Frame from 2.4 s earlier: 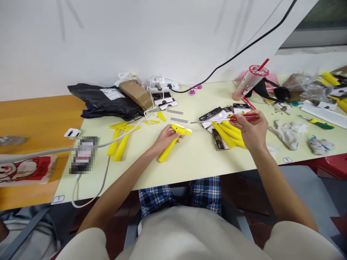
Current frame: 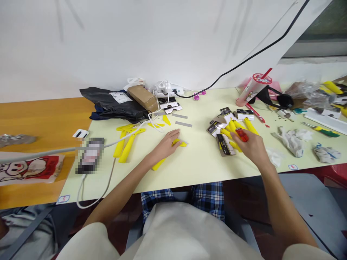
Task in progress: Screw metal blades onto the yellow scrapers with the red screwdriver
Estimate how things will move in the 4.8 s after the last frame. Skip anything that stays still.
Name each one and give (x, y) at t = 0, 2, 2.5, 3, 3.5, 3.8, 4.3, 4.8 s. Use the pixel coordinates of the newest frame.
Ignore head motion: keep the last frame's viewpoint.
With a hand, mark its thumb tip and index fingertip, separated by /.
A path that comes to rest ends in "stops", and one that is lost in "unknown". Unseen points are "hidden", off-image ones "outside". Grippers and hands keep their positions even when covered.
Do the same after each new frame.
red-handled screwdriver: (240, 133) hidden (224, 92) (205, 94) (190, 98) (187, 101) (193, 107) (193, 106)
yellow scraper with black-and-white card: (224, 132) (181, 134) (177, 136) (176, 137) (175, 138) (174, 138) stops
left hand: (182, 142)/(183, 134) (183, 128)/(173, 122) (180, 130)/(173, 126) (179, 132)/(172, 125) (179, 132)/(172, 127) stops

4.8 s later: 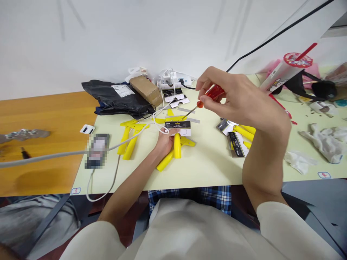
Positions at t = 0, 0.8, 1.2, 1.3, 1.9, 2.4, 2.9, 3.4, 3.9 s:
red-handled screwdriver: (201, 103) (200, 99) (201, 99) (202, 100) (201, 99) (194, 102) (198, 100) (203, 117) (200, 124)
yellow scraper with black-and-white card: (177, 136) (175, 135) (175, 134) (175, 134) (176, 135) (177, 136) (177, 135) (163, 135) (163, 140)
left hand: (181, 130)/(175, 126) (180, 127)/(176, 125) (180, 126)/(175, 124) (180, 127)/(175, 125) (180, 129)/(175, 124) (181, 129)/(175, 126) (181, 129)/(174, 123) (168, 129)/(165, 123) (168, 136)/(163, 123)
right hand: (200, 101)/(199, 97) (201, 99)/(204, 91) (200, 96)/(205, 91) (203, 99)/(205, 92) (201, 94)/(204, 87) (193, 97)/(198, 89) (196, 97)/(198, 87) (201, 110)/(208, 108) (194, 119)/(203, 116)

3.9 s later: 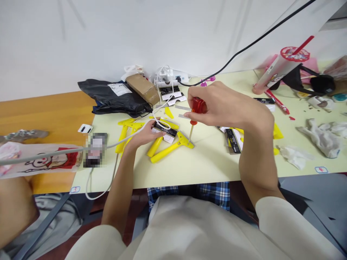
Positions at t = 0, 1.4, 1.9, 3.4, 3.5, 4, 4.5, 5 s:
red-handled screwdriver: (194, 120) (189, 116) (171, 109) (170, 108) (165, 107) (162, 107) (163, 103) (165, 106)
left hand: (165, 134)/(160, 121) (175, 142)/(176, 138) (172, 138)/(168, 125) (171, 138)/(174, 134) (171, 138)/(174, 134) (171, 138)/(175, 134) (171, 137)/(174, 136) (172, 125)/(173, 127)
right hand: (188, 115)/(197, 112) (187, 112)/(192, 108) (169, 108)/(172, 103) (170, 106)/(165, 101) (165, 110)/(159, 104) (160, 103)/(152, 100) (150, 104)/(152, 97) (155, 107)/(154, 101)

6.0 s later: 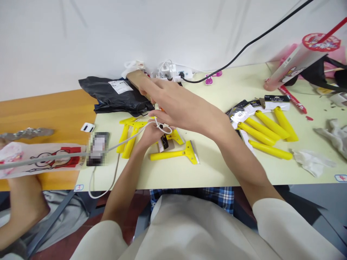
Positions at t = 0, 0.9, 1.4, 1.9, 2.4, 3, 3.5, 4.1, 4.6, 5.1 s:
red-handled screwdriver: (163, 110) (171, 111) (181, 99) (203, 90) (196, 95) (178, 102) (183, 103) (241, 137) (209, 131) (191, 127)
yellow scraper with black-and-white card: (160, 142) (157, 143) (156, 142) (161, 137) (167, 138) (167, 137) (159, 135) (168, 140) (166, 141) (166, 144)
left hand: (172, 128)/(168, 128) (168, 131)/(164, 124) (171, 132)/(166, 127) (168, 121)/(162, 117) (171, 121)/(167, 121) (169, 120)/(165, 120) (166, 117)/(163, 120) (176, 126)/(182, 124) (173, 127)/(176, 119) (171, 128)/(169, 124)
right hand: (160, 111)/(140, 97) (170, 112)/(171, 112) (180, 106)/(184, 104) (204, 95)/(202, 95) (196, 101)/(198, 98) (180, 103)/(184, 103) (194, 104)/(193, 107) (251, 140)/(243, 134) (200, 142)/(208, 141) (188, 139)/(193, 135)

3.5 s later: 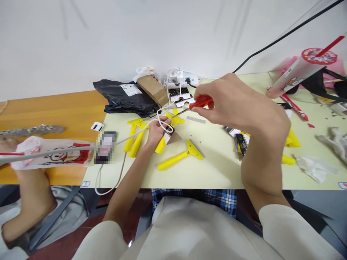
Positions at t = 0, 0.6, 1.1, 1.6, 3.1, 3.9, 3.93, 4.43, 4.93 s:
red-handled screwdriver: (192, 106) (245, 140) (214, 134) (196, 129) (208, 115) (212, 110) (211, 110) (221, 114) (230, 120)
yellow scraper with black-and-white card: (165, 136) (174, 142) (172, 143) (171, 146) (176, 133) (181, 136) (181, 137) (189, 136) (191, 137)
left hand: (173, 119)/(169, 122) (182, 128)/(187, 126) (179, 129)/(183, 122) (177, 130)/(175, 126) (182, 137)/(177, 123) (190, 134)/(182, 122) (191, 133)/(183, 122) (196, 123)/(187, 121) (195, 117)/(189, 119)
right hand: (203, 107)/(202, 110) (255, 142)/(248, 137) (204, 144)/(212, 143) (193, 141)/(198, 137) (196, 123)/(207, 123) (194, 123)/(209, 119) (194, 123)/(209, 119) (207, 126)/(217, 125) (207, 134)/(220, 128)

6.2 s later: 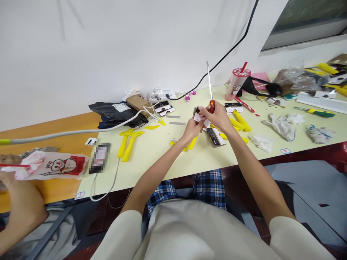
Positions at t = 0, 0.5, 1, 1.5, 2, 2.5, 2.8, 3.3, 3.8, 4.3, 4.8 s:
red-handled screwdriver: hidden (209, 135) (216, 142) (226, 143) (221, 141) (213, 139) (177, 130) (172, 124) (171, 126) (167, 132) (166, 134)
yellow scraper without card: (175, 146) (175, 146) (175, 146) (175, 146) (165, 155) (161, 152) stops
yellow scraper with black-and-white card: (197, 129) (198, 129) (202, 133) (205, 132) stops
left hand: (208, 119)/(206, 120) (198, 121)/(198, 125) (198, 127)/(196, 125) (200, 127)/(197, 121) (171, 154)/(171, 141) (164, 154)/(164, 143) (163, 146)/(160, 139) (167, 131)/(167, 131) (164, 128)/(163, 130) (158, 136)/(158, 137) (159, 139)/(160, 140)

